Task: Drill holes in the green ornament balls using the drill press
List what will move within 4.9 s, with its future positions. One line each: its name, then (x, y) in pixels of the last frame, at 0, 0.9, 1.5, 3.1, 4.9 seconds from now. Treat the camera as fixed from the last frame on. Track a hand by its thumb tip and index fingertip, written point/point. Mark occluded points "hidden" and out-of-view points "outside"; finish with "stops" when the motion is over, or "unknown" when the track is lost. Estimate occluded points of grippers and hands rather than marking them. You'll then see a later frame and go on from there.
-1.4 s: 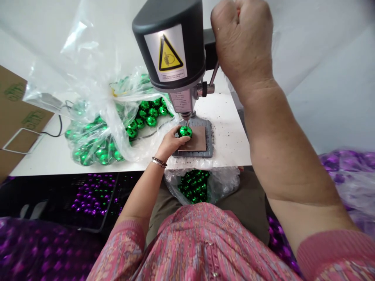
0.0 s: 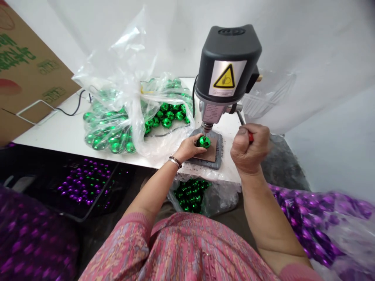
drill press lever with red knob: (248, 137) (263, 97) (274, 67) (265, 115) (276, 79)
green ornament ball: (204, 143) (199, 162) hidden hidden hidden
green ornament ball: hidden hidden (172, 121) (204, 142) hidden
left hand: (206, 150)/(204, 134) (193, 152)/(193, 139) (176, 124)/(170, 120) (206, 150)/(203, 134) (152, 118)/(143, 113)

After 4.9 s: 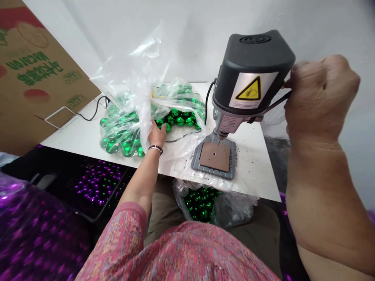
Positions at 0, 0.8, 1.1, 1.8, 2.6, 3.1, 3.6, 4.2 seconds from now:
drill press lever with red knob: (306, 87) (310, 85) (309, 70) (307, 70) (279, 146) (273, 151) (304, 105) (307, 92)
green ornament ball: (166, 128) (203, 148) (210, 148) (216, 150) (216, 150) (216, 150) (214, 151) hidden
left hand: (163, 124)/(154, 119) (205, 149)/(199, 143) (213, 150)/(206, 145) (218, 156)/(213, 144) (219, 156)/(212, 143) (219, 156)/(214, 144) (217, 159)/(214, 146) (174, 151)/(175, 144)
right hand: (303, 62)/(297, 88) (305, 63)/(315, 84) (304, 54)/(313, 72) (305, 49)/(309, 70) (267, 138)/(266, 140) (264, 146)/(261, 145) (303, 88)/(296, 107) (301, 71)/(303, 90)

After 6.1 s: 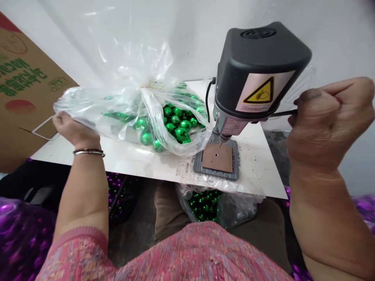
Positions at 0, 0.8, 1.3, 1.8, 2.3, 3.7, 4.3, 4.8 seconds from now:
drill press lever with red knob: (319, 109) (327, 110) (318, 65) (321, 62) (322, 63) (282, 158) (325, 104) (328, 92)
clear plastic bag of green balls: (144, 117) (149, 127) stops
green ornament ball: hidden (195, 134) (205, 147) (211, 152) (218, 151) (218, 152) (212, 179) hidden
green ornament ball: hidden hidden hidden hidden hidden (185, 144) (185, 143) (202, 145)
left hand: (70, 115)/(71, 108) (196, 141)/(195, 129) (206, 146)/(205, 147) (215, 157)/(211, 146) (220, 159)/(218, 143) (221, 160)/(218, 143) (186, 147)/(191, 138) (200, 145)/(199, 137)
right hand: (311, 92)/(301, 104) (310, 100)/(306, 114) (305, 50)/(321, 71) (309, 41)/(327, 65) (310, 39)/(328, 63) (273, 146)/(273, 149) (302, 94)/(311, 109) (303, 80)/(321, 96)

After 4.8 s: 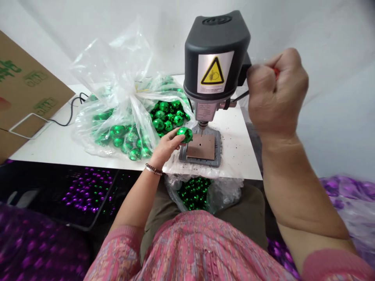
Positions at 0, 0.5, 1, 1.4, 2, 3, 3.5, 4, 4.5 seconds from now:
drill press lever with red knob: (272, 75) (269, 53) (270, 53) (254, 120) (245, 134) (270, 86) (269, 88) (273, 48) (272, 48)
green ornament ball: (185, 135) (195, 141) (201, 142) (201, 140) (201, 141) hidden hidden hidden hidden
green ornament ball: hidden hidden hidden hidden hidden (159, 122) (175, 133) (195, 142) (199, 141)
left hand: (183, 135)/(183, 128) (198, 143)/(195, 135) (204, 147)/(199, 133) (204, 148)/(200, 132) (204, 148)/(200, 133) (164, 128)/(161, 119) (178, 139)/(174, 124) (195, 147)/(192, 137) (200, 145)/(200, 139)
right hand: (255, 66)/(267, 78) (259, 36)/(264, 55) (257, 41)/(271, 55) (240, 114)/(244, 119) (234, 129)/(235, 128) (255, 76)/(255, 90) (258, 76)/(261, 91) (257, 36)/(271, 53) (257, 35)/(273, 52)

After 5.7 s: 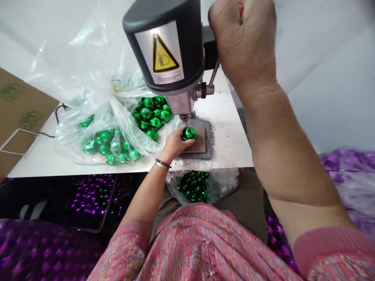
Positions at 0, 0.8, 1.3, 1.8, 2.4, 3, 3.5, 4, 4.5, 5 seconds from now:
drill press lever with red knob: (239, 14) (226, 117) (223, 126) (238, 62) (236, 74) (242, 32) (237, 15) (239, 12) (239, 12) (237, 59)
green ornament ball: (190, 134) (191, 135) (190, 135) (186, 146) hidden hidden hidden hidden hidden hidden
green ornament ball: hidden (149, 137) (149, 137) (149, 137) (157, 134) (177, 137) (186, 135) (186, 132) (189, 136) (190, 135)
left hand: (192, 141)/(188, 128) (192, 142)/(188, 127) (193, 143)/(187, 127) (185, 155)/(188, 135) (159, 139)/(153, 130) (177, 139)/(177, 130) (187, 139)/(185, 129) (186, 134)/(185, 125) (190, 139)/(187, 126) (193, 141)/(188, 126)
right hand: outside/(239, 18) (212, 114)/(214, 113) (211, 123)/(212, 123) (221, 51)/(222, 68) (218, 67)/(224, 79) (220, 23)/(237, 35) outside/(236, 20) outside/(237, 19) outside/(237, 16) (214, 55)/(232, 61)

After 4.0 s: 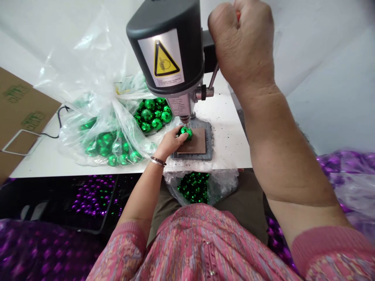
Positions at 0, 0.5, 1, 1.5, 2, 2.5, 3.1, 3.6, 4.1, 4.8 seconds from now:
drill press lever with red knob: (236, 19) (236, 18) (234, 63) (222, 124) (219, 133) (238, 51) (238, 56) (239, 41) (235, 23) (233, 82)
green ornament ball: (186, 133) (189, 137) (190, 136) (189, 137) (189, 137) (183, 163) hidden hidden hidden hidden
green ornament ball: hidden hidden hidden hidden hidden hidden (160, 123) (179, 137) (185, 135) (190, 136)
left hand: (186, 135)/(185, 126) (190, 140)/(187, 127) (193, 142)/(188, 127) (193, 142)/(189, 127) (193, 143)/(190, 128) (175, 144)/(175, 130) (163, 125)/(157, 118) (180, 136)/(179, 132) (187, 137)/(182, 131) (194, 142)/(188, 128)
right hand: (227, 4)/(234, 25) (225, 2)/(234, 22) (212, 59)/(229, 65) (211, 119)/(212, 117) (211, 123)/(211, 124) (220, 39)/(226, 57) (217, 42)/(229, 62) (217, 30)/(233, 47) (219, 4)/(231, 29) (210, 76)/(226, 85)

